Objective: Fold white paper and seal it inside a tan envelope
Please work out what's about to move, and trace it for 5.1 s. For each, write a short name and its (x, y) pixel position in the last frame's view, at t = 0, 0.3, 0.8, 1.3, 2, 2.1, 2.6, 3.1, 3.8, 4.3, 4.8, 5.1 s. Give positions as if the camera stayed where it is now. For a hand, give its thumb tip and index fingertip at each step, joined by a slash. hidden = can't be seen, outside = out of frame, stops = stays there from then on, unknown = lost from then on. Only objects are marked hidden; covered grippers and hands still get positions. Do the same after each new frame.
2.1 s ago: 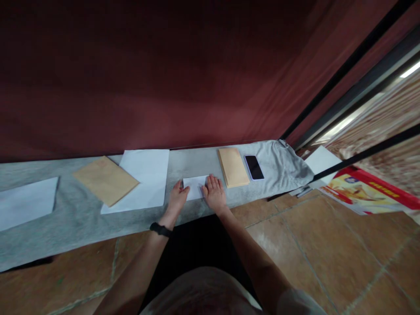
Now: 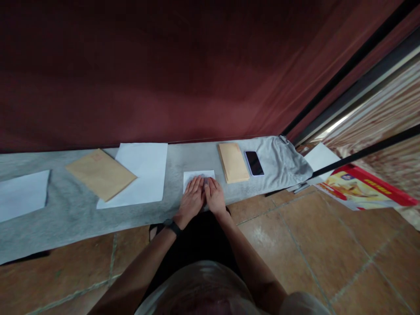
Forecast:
left hand: (202, 193)/(203, 180) (201, 197)/(203, 184) (202, 201)/(193, 184) (199, 194)/(195, 182) (195, 185)/(192, 173) (194, 185)/(190, 173) (204, 186)/(203, 174) (202, 184)/(197, 173) (194, 185)/(191, 173) (191, 184)/(187, 173) (210, 190)/(211, 179) (208, 183)/(209, 172)
right hand: (206, 187)/(207, 179) (200, 194)/(203, 182) (207, 195)/(212, 183) (204, 187)/(206, 177) (202, 183)/(208, 172) (203, 183)/(209, 172) (207, 184)/(210, 173) (207, 183)/(210, 173) (199, 189)/(205, 178) (206, 195)/(207, 184) stops

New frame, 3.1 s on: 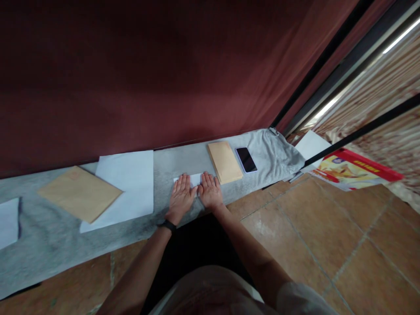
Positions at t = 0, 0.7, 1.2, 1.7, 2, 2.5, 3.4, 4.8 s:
left hand: (195, 189)/(188, 177) (187, 191)/(182, 178) (183, 190)/(177, 179) (203, 194)/(204, 182) (201, 186)/(201, 174) (198, 197)/(202, 185) (198, 192)/(201, 179) (197, 214)/(201, 198)
right hand: (200, 187)/(202, 175) (193, 194)/(197, 181) (201, 200)/(200, 188) (201, 200)/(201, 188) (201, 200)/(201, 188) (201, 200)/(202, 187) (202, 199)/(203, 186) (194, 183)/(192, 173)

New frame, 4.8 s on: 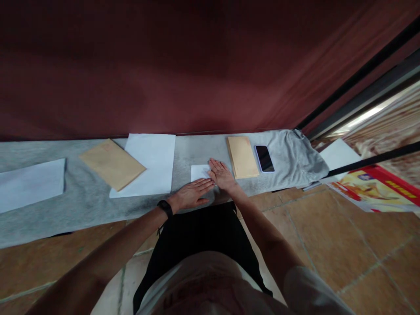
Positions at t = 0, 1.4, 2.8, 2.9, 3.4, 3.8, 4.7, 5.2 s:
left hand: (209, 202)/(214, 188) (209, 201)/(214, 185) (212, 180)/(210, 166) (211, 180)/(208, 166) (205, 182)/(200, 167) (195, 182)/(192, 169) (203, 172)/(204, 168) (201, 186)/(193, 170)
right hand: (209, 173)/(208, 163) (211, 191)/(214, 178) (216, 195)/(218, 181) (216, 195)/(218, 182) (216, 195)/(219, 181) (217, 194)/(219, 182) (217, 181)/(212, 178) (221, 181)/(222, 183)

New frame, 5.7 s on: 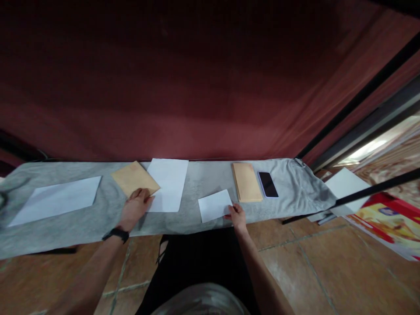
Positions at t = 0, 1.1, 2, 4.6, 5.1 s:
tan envelope: (135, 181) (150, 185) (186, 216) (206, 253) (187, 237)
left hand: (152, 196)/(150, 194) (160, 200)/(155, 206) (193, 235)/(204, 206) (204, 270)/(221, 245) (190, 250)/(199, 224)
right hand: (229, 206)/(230, 206) (213, 212)/(208, 203) (209, 224)/(206, 222) (206, 260)/(212, 238) (224, 232)/(222, 229)

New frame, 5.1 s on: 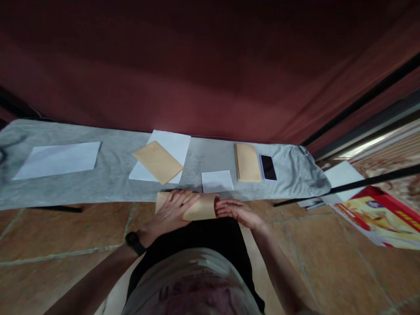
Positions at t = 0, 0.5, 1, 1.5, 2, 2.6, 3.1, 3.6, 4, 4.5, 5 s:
tan envelope: (186, 206) (171, 195) (171, 194) (173, 192) (175, 193) (188, 190) (190, 189) (205, 174) (203, 175) stops
left hand: (188, 217)/(198, 196) (177, 205)/(178, 181) (177, 205)/(179, 180) (179, 204)/(180, 179) (181, 204)/(183, 179) (191, 203)/(196, 179) (194, 202)/(201, 179) (210, 192)/(213, 175) (216, 199)/(220, 191) (211, 198)/(214, 192) (201, 186)/(197, 179)
right hand: (222, 204)/(220, 202) (223, 184)/(231, 179) (228, 180)/(230, 179) (229, 181)/(230, 182) (226, 189)/(229, 194) (212, 191)/(209, 196) (214, 190)/(214, 188) (221, 184)/(217, 186) (223, 193)/(220, 195) (216, 195)/(217, 183) (217, 198)/(215, 184)

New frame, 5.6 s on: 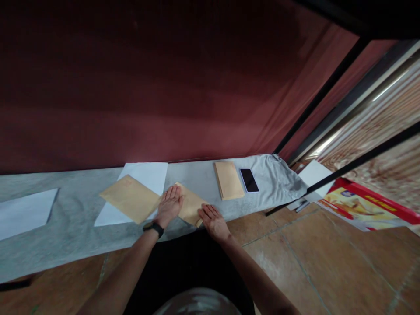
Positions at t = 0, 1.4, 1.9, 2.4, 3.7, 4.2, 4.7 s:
tan envelope: (186, 204) (194, 205) (197, 197) (231, 180) stops
large white paper sheet: (138, 192) (138, 192) (138, 192) (138, 192) (148, 193) (185, 205) (187, 205)
left hand: (182, 198)/(180, 189) (191, 199)/(190, 189) (198, 227)/(203, 213) (155, 213)/(151, 205) unknown
right hand: (203, 221)/(198, 211) (205, 215)/(207, 221) (209, 211)/(211, 217) (233, 193)/(232, 200) (165, 204)/(168, 206) (208, 217)/(210, 220) (212, 214)/(212, 210)

